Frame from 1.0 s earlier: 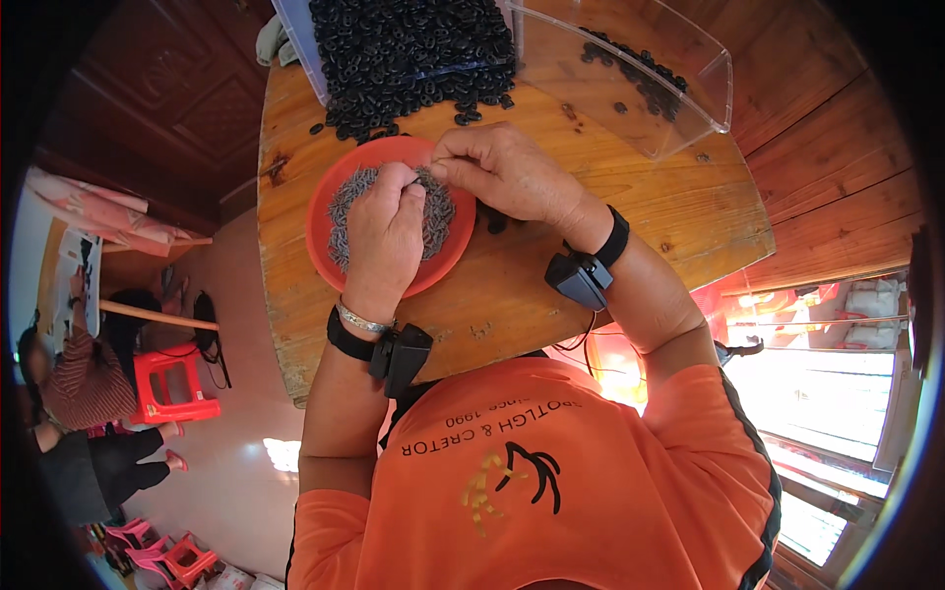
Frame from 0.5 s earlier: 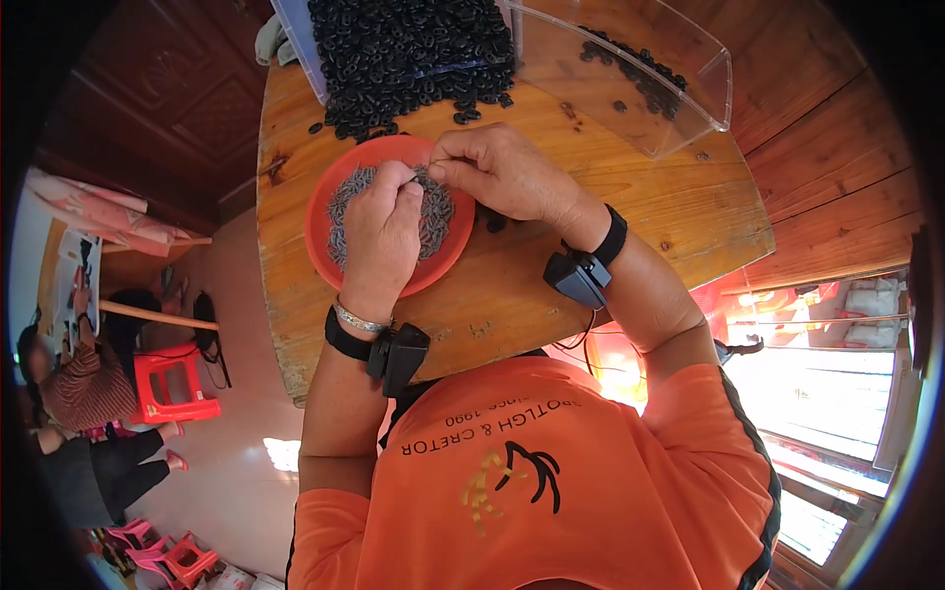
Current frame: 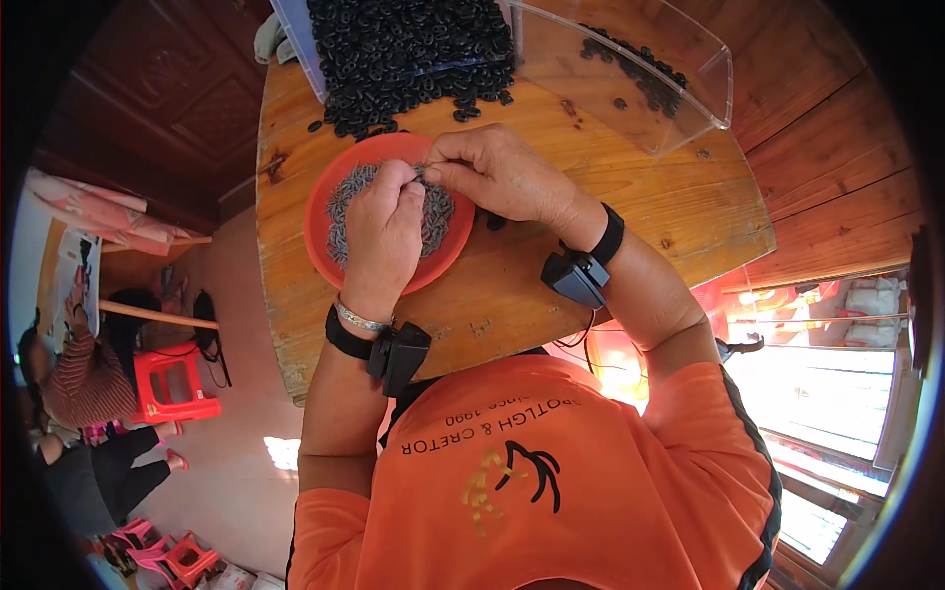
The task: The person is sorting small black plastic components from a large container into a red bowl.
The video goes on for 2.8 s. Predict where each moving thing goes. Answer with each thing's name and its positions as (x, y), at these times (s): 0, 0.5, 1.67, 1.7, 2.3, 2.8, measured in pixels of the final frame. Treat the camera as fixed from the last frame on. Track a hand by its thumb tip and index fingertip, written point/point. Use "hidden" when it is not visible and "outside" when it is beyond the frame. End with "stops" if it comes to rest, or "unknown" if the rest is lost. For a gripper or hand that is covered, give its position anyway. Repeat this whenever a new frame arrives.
small black plastic component: (418, 174) (414, 171) (399, 171) stops
left hand: (415, 184)/(412, 189) (417, 179)/(425, 183) (397, 178)/(405, 185) stops
right hand: (431, 174)/(441, 173) (429, 170)/(436, 168) (501, 184)/(500, 170) (501, 183)/(498, 169) (512, 194)/(507, 188) (504, 185)/(501, 173)

